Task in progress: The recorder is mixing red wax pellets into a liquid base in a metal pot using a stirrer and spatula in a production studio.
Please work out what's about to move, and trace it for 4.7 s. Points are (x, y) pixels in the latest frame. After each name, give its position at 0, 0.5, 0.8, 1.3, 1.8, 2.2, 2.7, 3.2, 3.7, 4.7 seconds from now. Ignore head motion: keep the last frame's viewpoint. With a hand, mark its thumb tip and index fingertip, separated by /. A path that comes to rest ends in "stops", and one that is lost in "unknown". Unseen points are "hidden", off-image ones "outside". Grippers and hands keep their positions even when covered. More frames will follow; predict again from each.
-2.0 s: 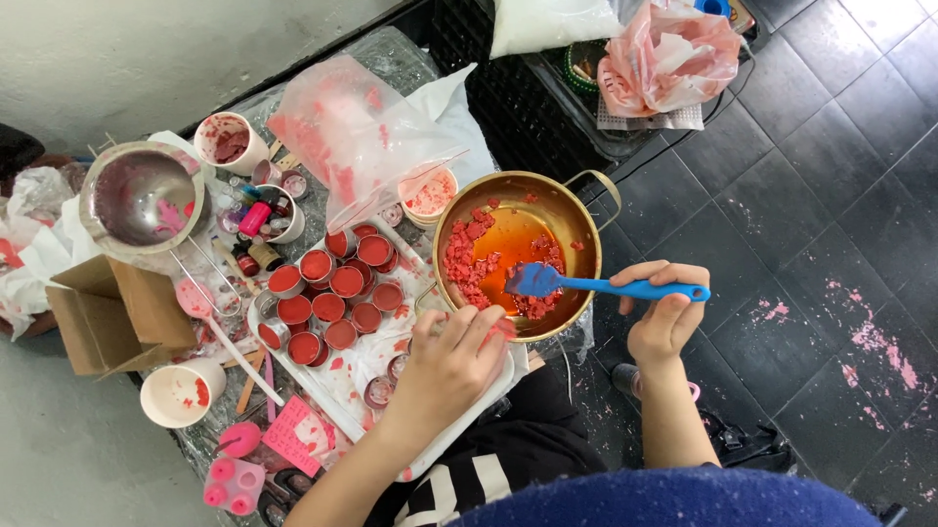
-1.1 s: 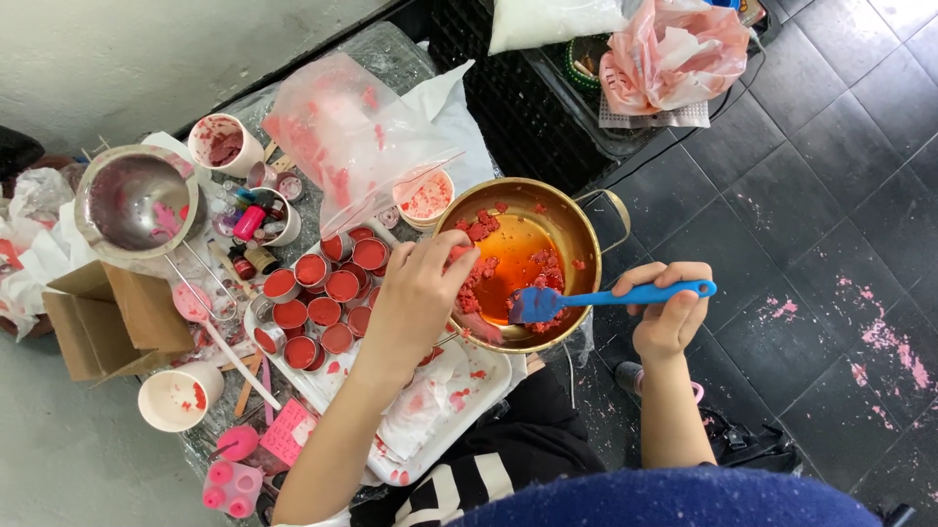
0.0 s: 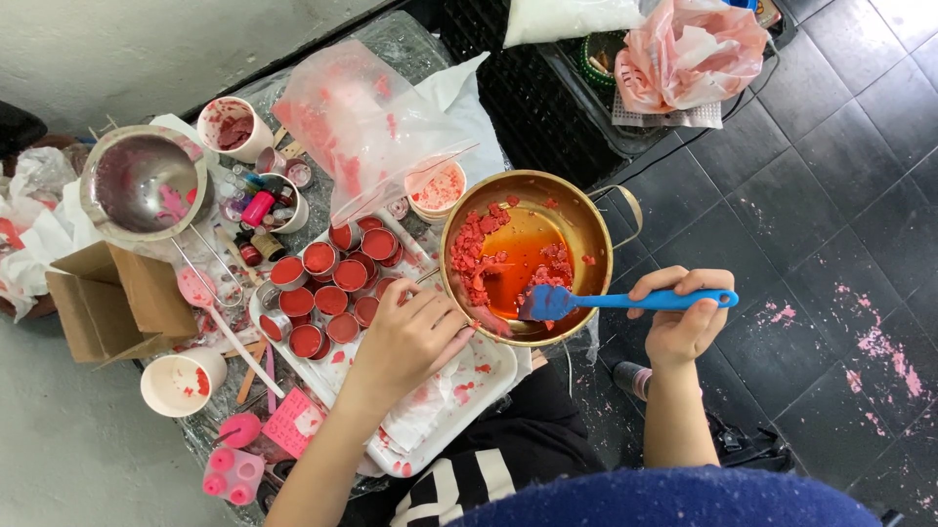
blue silicone spatula: (624, 300) (625, 301) (626, 301) (627, 300) (626, 300) (625, 299) (627, 299) (628, 314) (600, 342) (610, 340)
left hand: (469, 331)/(457, 322) (472, 332)/(459, 329) (475, 326)/(455, 322) (476, 309)/(469, 300) (473, 336)/(475, 286) (480, 315)/(474, 278) (459, 306)/(463, 298) (458, 314)/(438, 296) (464, 336)/(443, 341) (490, 374)/(462, 354)
right hand: (715, 296)/(686, 283) (714, 299)/(685, 284) (711, 301)/(684, 285) (713, 298)/(685, 283) (711, 294)/(685, 281) (712, 292)/(683, 280) (714, 290)/(686, 280) (703, 320)/(674, 298) (651, 357)/(613, 342) (640, 361)/(630, 355)

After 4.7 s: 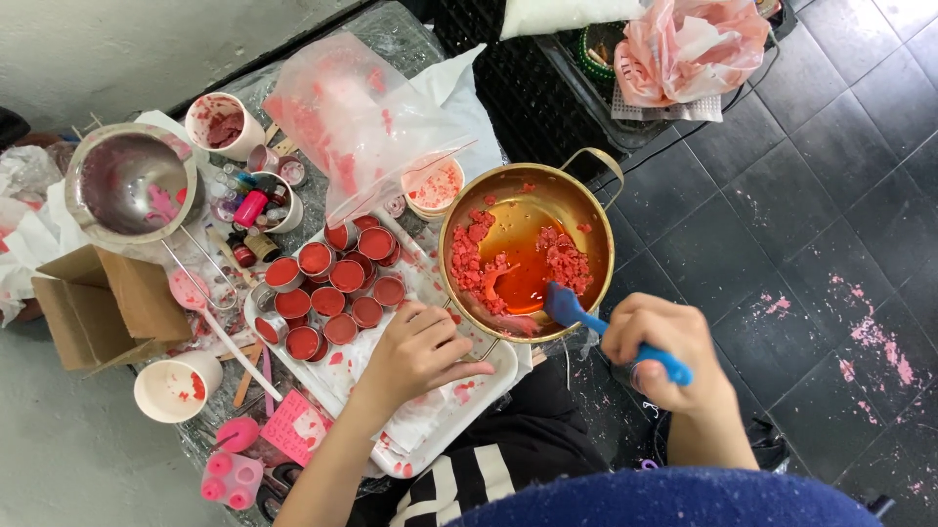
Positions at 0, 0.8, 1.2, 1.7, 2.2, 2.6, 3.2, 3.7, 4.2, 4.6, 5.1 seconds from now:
blue silicone spatula: (611, 334) (582, 334) (564, 343) (601, 310) (539, 332) (534, 298) (619, 229) (637, 215) (643, 267) (621, 319) (589, 263)
left hand: (490, 369)/(462, 350) (501, 377)/(483, 354) (506, 377)/(490, 357) (508, 372)/(490, 359) (513, 368)/(495, 360) (513, 366)/(496, 357) (499, 365)/(475, 356) (501, 368)/(477, 355) (505, 369)/(485, 354) (516, 371)/(496, 357) (503, 363)/(484, 353)
right hand: (642, 354)/(631, 348) (615, 336)/(587, 347) (604, 352)/(570, 353) (672, 332)/(615, 320) (569, 361)/(539, 346) (562, 316)/(538, 312) (623, 241)/(635, 225) (643, 216)/(647, 210) (643, 252)/(655, 251) (621, 297)/(629, 305) (613, 274)/(617, 261)

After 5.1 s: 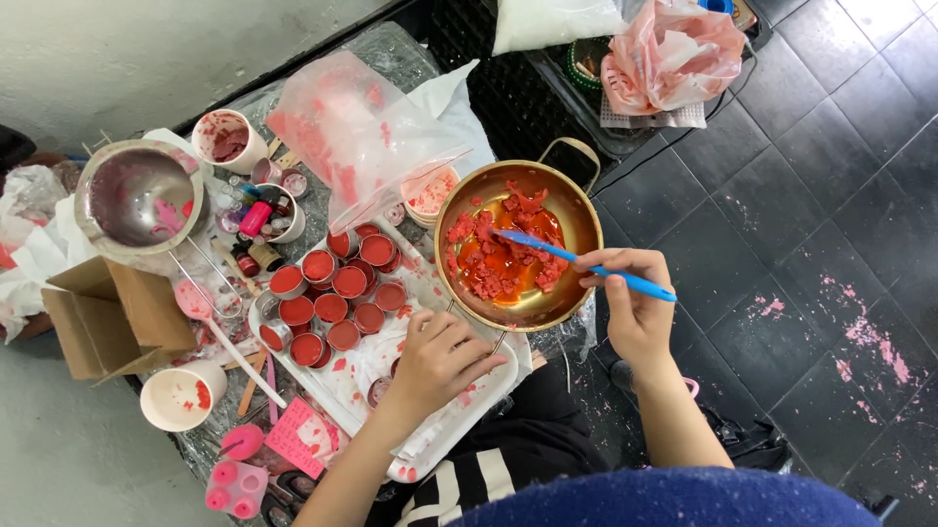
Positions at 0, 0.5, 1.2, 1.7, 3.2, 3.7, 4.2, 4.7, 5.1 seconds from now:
blue silicone spatula: (583, 262) (544, 298) (552, 322) (547, 289) (628, 225) (584, 205) (572, 196) (527, 164) (545, 185)
right hand: (607, 272)/(610, 260) (570, 314)/(565, 316) (587, 324)/(565, 336) (588, 290)/(554, 303) (644, 213)/(645, 210) (582, 199)/(586, 193) (580, 189)/(579, 183) (535, 157)/(533, 152) (543, 194)/(543, 185)

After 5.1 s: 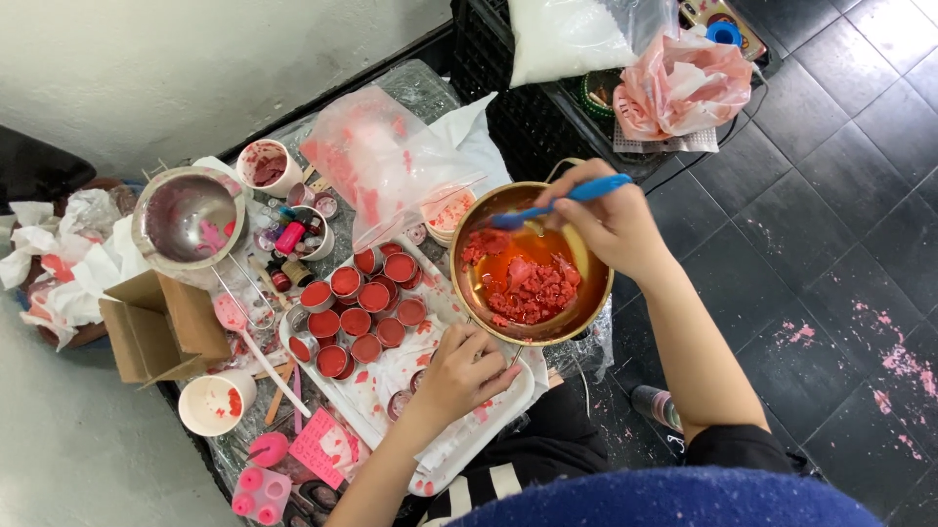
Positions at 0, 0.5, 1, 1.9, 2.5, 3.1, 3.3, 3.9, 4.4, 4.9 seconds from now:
blue silicone spatula: (558, 202) (593, 250) (598, 268) (660, 248) (638, 218) (575, 196) (558, 194) (521, 248) (582, 220) (536, 227)
right hand: (556, 210)/(556, 202) (607, 267)/(605, 255) (630, 266)/(609, 291) (688, 244)/(676, 242) (631, 214)/(650, 201) (574, 192)/(586, 180) (557, 188)/(564, 178) (521, 257)/(522, 252) (592, 207)/(591, 206) (541, 218)/(540, 219)

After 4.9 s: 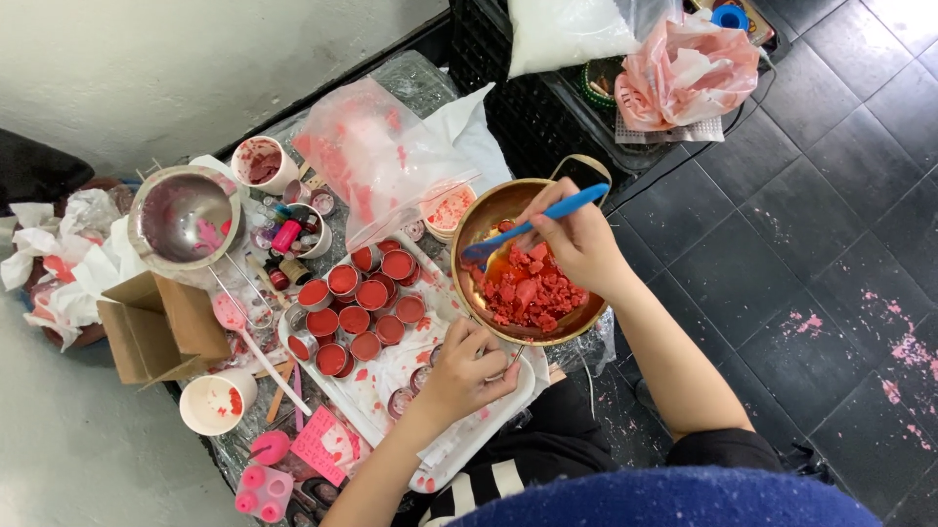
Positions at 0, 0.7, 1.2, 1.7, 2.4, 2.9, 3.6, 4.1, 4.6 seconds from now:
blue silicone spatula: (533, 222) (619, 196) (617, 192) (611, 302) (608, 286) stops
left hand: (514, 369)/(494, 374) (514, 368)/(490, 371) (521, 373)/(498, 366) (527, 374)/(508, 363) (528, 358)/(519, 327) (533, 343)/(525, 328) (528, 346)/(521, 334) (525, 344)/(518, 335) (517, 339)/(509, 330)
right hand: (539, 213)/(538, 214) (627, 178)/(625, 179) (611, 174)/(612, 179) (614, 270)/(627, 290) (610, 265)/(620, 277) (610, 264)/(621, 278) (606, 265)/(620, 278) (600, 266)/(616, 275) (598, 268)/(617, 277)

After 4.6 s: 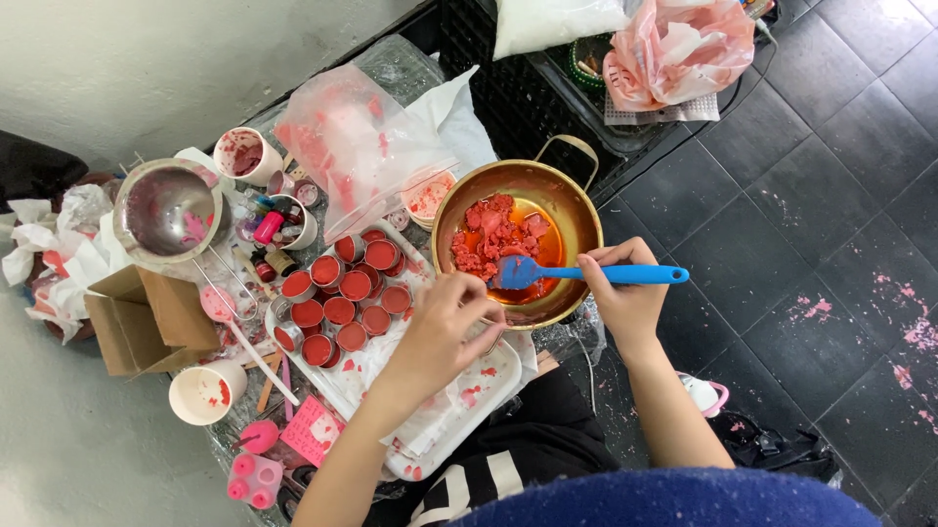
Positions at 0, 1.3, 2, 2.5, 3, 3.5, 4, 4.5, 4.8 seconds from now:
blue silicone spatula: (591, 272) (591, 273) (591, 274) (591, 274) (607, 278) (638, 273) (620, 252) (596, 247) (635, 245)
left hand: (500, 330)/(492, 320) (510, 335)/(504, 328) (526, 317)/(513, 298) (540, 337)/(529, 334) (488, 289)/(479, 279) (479, 299)/(477, 274) (489, 358)/(474, 353) (510, 360)/(481, 357) (506, 357)/(479, 357)
right hand: (584, 255)/(602, 264) (583, 257)/(601, 265) (585, 256)/(601, 265) (585, 256)/(601, 265) (609, 255)/(617, 262) (652, 267)/(655, 267) (628, 247)/(619, 251) (631, 229)/(613, 249) (672, 236)/(649, 247)

